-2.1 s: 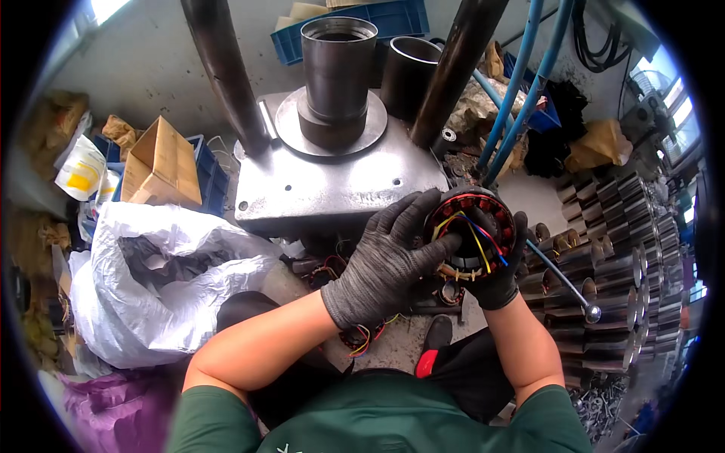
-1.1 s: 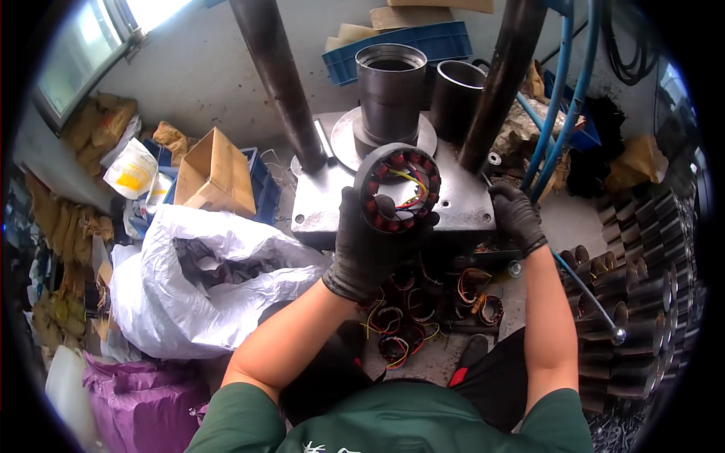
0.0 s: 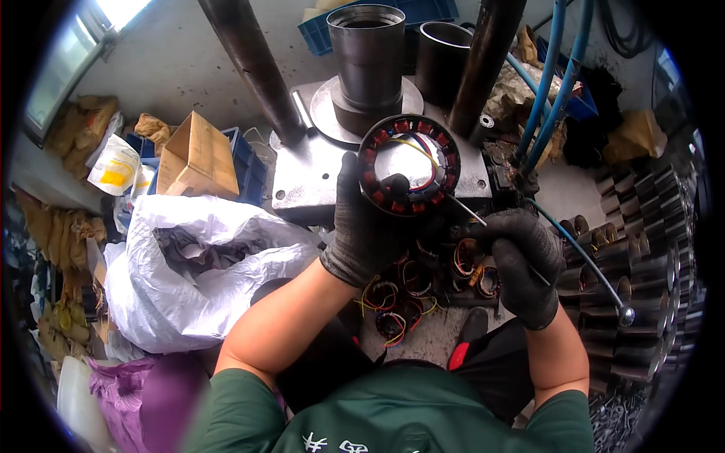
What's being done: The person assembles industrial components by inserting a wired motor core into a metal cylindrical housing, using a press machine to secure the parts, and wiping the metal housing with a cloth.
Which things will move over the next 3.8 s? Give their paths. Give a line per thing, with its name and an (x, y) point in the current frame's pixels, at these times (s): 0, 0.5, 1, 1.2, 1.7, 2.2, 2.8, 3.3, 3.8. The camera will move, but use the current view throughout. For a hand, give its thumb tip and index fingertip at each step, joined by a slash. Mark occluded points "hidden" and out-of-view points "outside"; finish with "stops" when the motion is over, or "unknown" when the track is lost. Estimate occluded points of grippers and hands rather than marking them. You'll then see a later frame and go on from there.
thin metal rod tool: (478, 220) (470, 227) (483, 222) (485, 224) (487, 220) (512, 219) (495, 161) (474, 155) (472, 151)
left hand: (336, 156)/(418, 151) (346, 153)/(422, 155) (341, 153)/(414, 152) (343, 152)/(416, 152) (347, 150)/(416, 153) (345, 154)/(418, 154) (347, 153)/(410, 155) (358, 159)/(414, 155) (420, 178)/(416, 143)
right hand: (500, 246)/(488, 232) (486, 257)/(478, 241) (511, 252)/(498, 237) (514, 250)/(499, 237) (520, 247)/(505, 235) (525, 239)/(521, 218) (508, 177)/(503, 171) (478, 177)/(477, 162) (457, 195)/(471, 160)

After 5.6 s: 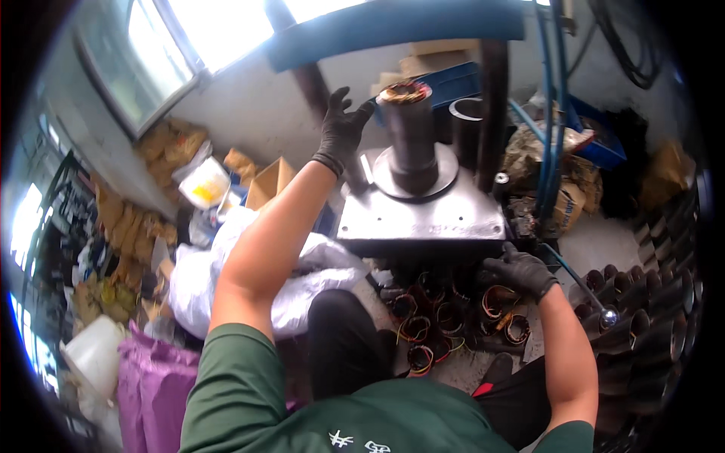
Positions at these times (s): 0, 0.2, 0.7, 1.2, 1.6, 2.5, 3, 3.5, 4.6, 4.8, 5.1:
purple woven sack: hidden (262, 395) (262, 395) (224, 436) (231, 442) (198, 409) (267, 430) (274, 433) (212, 404) (219, 401) (237, 411)
left hand: (370, 111)/(349, 94) (313, 223)/(315, 209) (315, 402)/(311, 401) (257, 447)/(258, 448) outside (299, 398)/(296, 395) outside outside (178, 389)/(169, 386) (197, 380)/(180, 377) (198, 390)/(198, 395)
right hand: (490, 280)/(497, 245) (493, 295)/(492, 282) (535, 309)/(531, 308) (550, 297)/(549, 296) (550, 284)/(553, 290) (538, 296)/(542, 295) (528, 278)/(534, 279) (530, 277)/(534, 282) (521, 283)/(517, 278) (519, 280)/(519, 280) (513, 287)/(512, 288)

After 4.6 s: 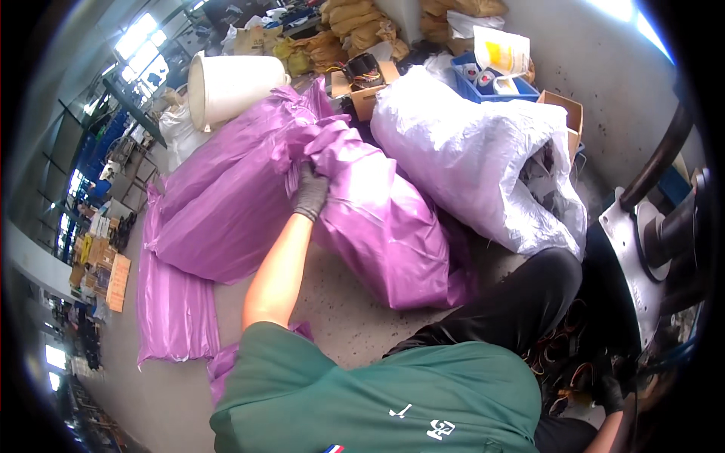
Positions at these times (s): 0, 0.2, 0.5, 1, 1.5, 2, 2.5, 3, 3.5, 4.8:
purple woven sack: (379, 221) (388, 225) (360, 237) (392, 205) (344, 230) (355, 265) (419, 243) stops
steel cylindrical sleeve: hidden hidden hidden hidden hidden (436, 267) (441, 272) (561, 210) (627, 358) (583, 396)
grey wrapping paper: hidden hidden hidden hidden hidden (436, 267) (441, 272) (560, 210) (625, 359) (587, 398)
left hand: (324, 167)/(315, 157) (350, 177)/(335, 160) (326, 182)/(318, 185) (311, 81)/(325, 75) (192, 102)/(203, 94) (258, 270)/(249, 271) (447, 283)/(451, 278) (551, 217)/(560, 207) (609, 355)/(624, 341) (621, 312)/(620, 311)
right hand: (596, 386)/(598, 380) (601, 383)/(598, 382) (596, 383)/(593, 382) (596, 380)/(595, 371) (597, 383)/(596, 376) (596, 396)/(595, 390) (596, 407)/(594, 405) (605, 376)/(611, 361) (626, 375)/(624, 364) (601, 408)/(597, 397)

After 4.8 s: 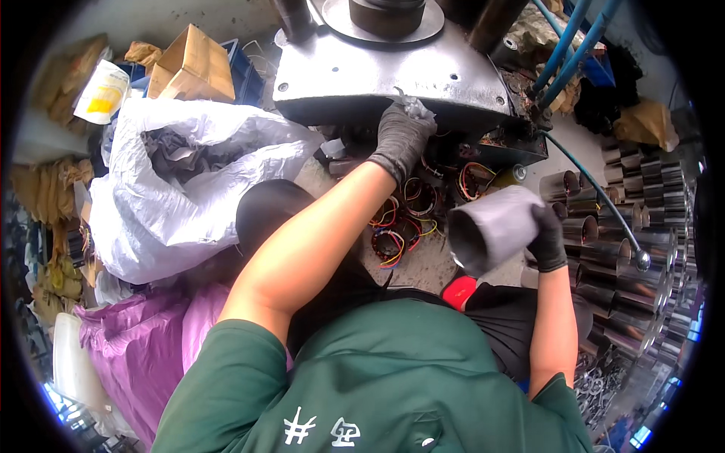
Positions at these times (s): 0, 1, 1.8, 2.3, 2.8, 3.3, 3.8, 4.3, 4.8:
purple woven sack: (206, 315) (206, 315) (206, 360) (204, 329) stops
steel cylindrical sleeve: (493, 231) (439, 275) stops
steel cylindrical sleeve: hidden hidden (286, 331) (295, 337) (180, 149) (489, 157) (489, 166) (498, 162) (442, 225)
grey wrapping paper: (502, 224) (467, 220) (506, 197) (480, 204) (529, 218) (502, 213) (531, 199) (543, 187) (446, 251)
pink-stained wrapping paper: hidden hidden (286, 331) (295, 337) (180, 149) (489, 155) (504, 174) (495, 185) (438, 220)
left hand: (432, 112)/(429, 114) (484, 195)/(488, 161) (250, 321)/(241, 307) (295, 328)/(284, 312) (212, 204)/(185, 169) (473, 192)/(471, 133) (476, 201)/(493, 183) (455, 164)/(446, 154) (444, 138)/(431, 119)
right hand: (533, 207)/(514, 195) (496, 175)/(485, 160) (535, 153)/(513, 144) (515, 185)/(497, 165) (571, 183)/(532, 141) (536, 187)/(518, 159) (554, 180)/(538, 163) (559, 174)/(540, 157) (449, 227)/(448, 214)

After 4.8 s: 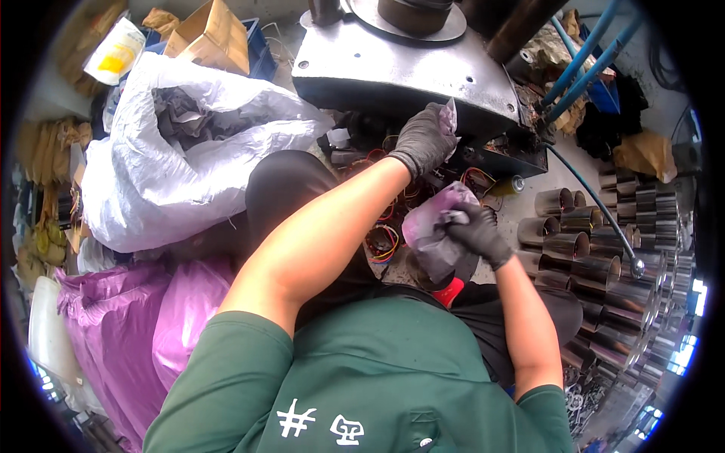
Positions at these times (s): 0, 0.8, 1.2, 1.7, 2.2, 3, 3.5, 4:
purple woven sack: (193, 304) (193, 304) (193, 304) (198, 339) (189, 338) (217, 382) stops
steel cylindrical sleeve: (439, 221) (443, 240) (444, 249) stops
steel cylindrical sleeve: hidden hidden hidden hidden (227, 287) (236, 218) (495, 120) (494, 158)
grey wrapping paper: (442, 247) (481, 216) (537, 187) (537, 191) (528, 198) (539, 225) (532, 230) (529, 218)
pink-stained wrapping paper: (436, 215) (451, 219) (514, 214) (513, 213) (507, 215) (507, 212) (496, 218) (500, 218)
grey wrapping paper: hidden hidden hidden hidden (224, 288) (235, 219) (495, 120) (493, 158)
left hand: (449, 137)/(437, 117) (487, 183)/(496, 177) (249, 137)/(254, 125) (250, 321)/(241, 305) (224, 290)/(222, 279) (224, 229)/(223, 216) (466, 132)/(464, 93) (487, 166)/(494, 132)
right hand: (446, 224)/(446, 211) (500, 189)/(495, 155) (564, 172)/(559, 157) (557, 159)/(543, 149) (547, 170)/(538, 155) (568, 179)/(546, 151) (552, 181)/(529, 152) (551, 185)/(532, 160)

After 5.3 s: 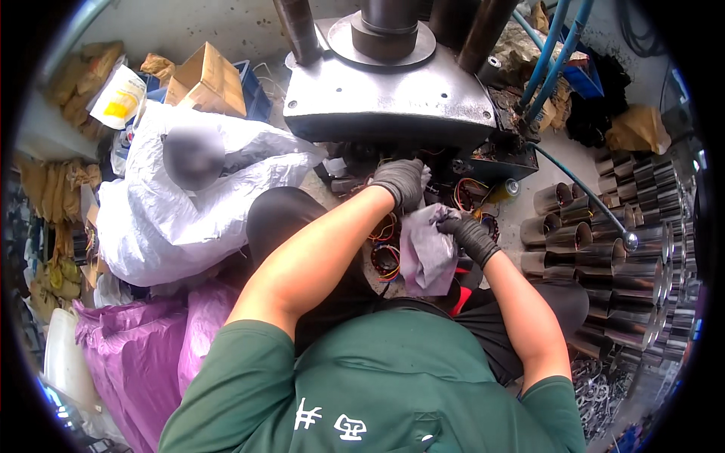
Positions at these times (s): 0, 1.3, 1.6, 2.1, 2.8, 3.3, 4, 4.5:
steel cylindrical sleeve: (431, 249) (415, 248) (415, 248) (415, 248) (415, 248) (410, 251) (489, 200) (429, 71)
grey wrapping paper: (428, 247) (206, 190) (201, 136) hidden hidden hidden hidden hidden
white woven sack: (190, 193) (190, 193) (176, 191) (168, 214) (202, 198) (182, 203) stops
left hand: (423, 186)/(417, 177) (210, 185)/(212, 180) (202, 133)/(204, 128) (277, 164)/(277, 153) (260, 188)/(254, 180) (313, 113)/(319, 108) (467, 207)/(469, 157) (395, 96)/(381, 32)
right hand: (442, 226)/(441, 221) (390, 153)/(387, 148) (303, 143)/(310, 159) (266, 149)/(260, 154) (392, 188)/(387, 179) (422, 270)/(414, 241) (510, 205)/(509, 173) (620, 224)/(633, 213)

